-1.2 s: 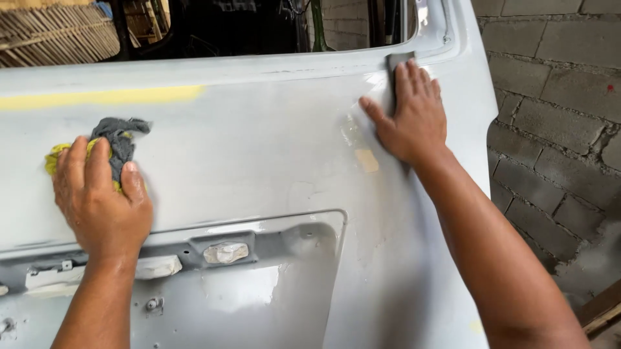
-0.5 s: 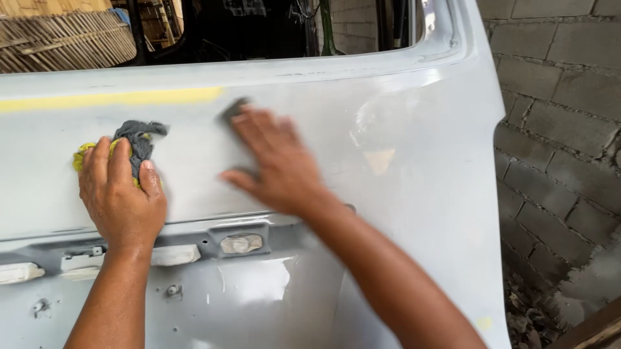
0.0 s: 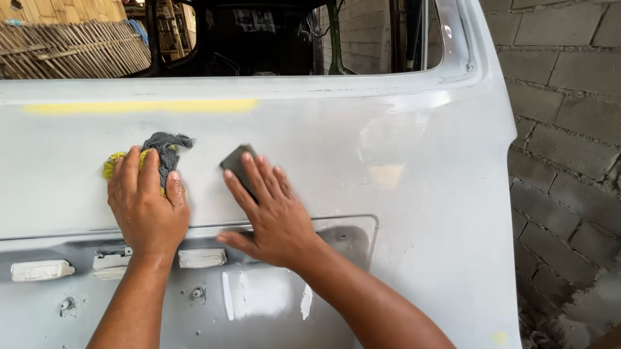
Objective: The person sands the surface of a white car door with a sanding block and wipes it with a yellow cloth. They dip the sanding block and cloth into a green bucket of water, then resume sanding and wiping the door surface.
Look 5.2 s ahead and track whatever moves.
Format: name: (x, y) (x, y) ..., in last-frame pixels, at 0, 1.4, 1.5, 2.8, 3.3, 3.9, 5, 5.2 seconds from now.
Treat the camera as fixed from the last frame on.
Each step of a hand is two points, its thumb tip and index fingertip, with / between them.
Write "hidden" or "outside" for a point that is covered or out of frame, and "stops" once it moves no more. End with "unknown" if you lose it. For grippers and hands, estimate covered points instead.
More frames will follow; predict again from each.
dark gray sanding block: (243, 166) (437, 178) (446, 174) (253, 133) (336, 115) (296, 163) (474, 117) (396, 189)
yellow and gray cloth: (147, 161) (146, 160) (144, 161) (152, 165) (155, 161) (104, 177) (192, 174) (260, 141)
left hand: (172, 176)/(151, 155) (170, 176)/(153, 157) (169, 177)/(152, 158) (172, 183)/(156, 159) (174, 180)/(158, 156) (124, 184)/(108, 164) (228, 187)/(200, 166) (291, 154)/(267, 127)
right hand: (236, 223)/(256, 159) (395, 199)/(436, 170) (396, 188)/(440, 165) (244, 177)/(268, 132) (299, 149)/(333, 113) (264, 209)/(290, 163) (430, 160)/(461, 121) (407, 218)/(405, 183)

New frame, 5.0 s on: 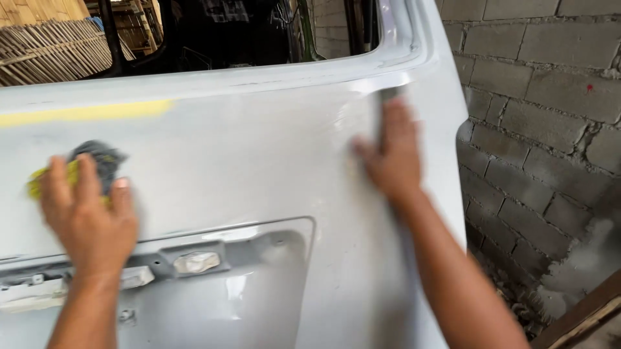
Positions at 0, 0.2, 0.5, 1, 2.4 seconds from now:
dark gray sanding block: (391, 105) (307, 184) (380, 165) (392, 164) (424, 174)
yellow and gray cloth: (80, 174) (157, 136) (325, 109) (146, 162) (231, 188)
left hand: (127, 186)/(92, 165) (196, 150)/(167, 121) (344, 132)/(341, 104) (191, 168)/(161, 148) (266, 215)/(257, 189)
right hand: (350, 152)/(380, 110) (320, 213)/(314, 178) (381, 185)/(384, 161) (387, 181)/(390, 159) (409, 181)/(424, 169)

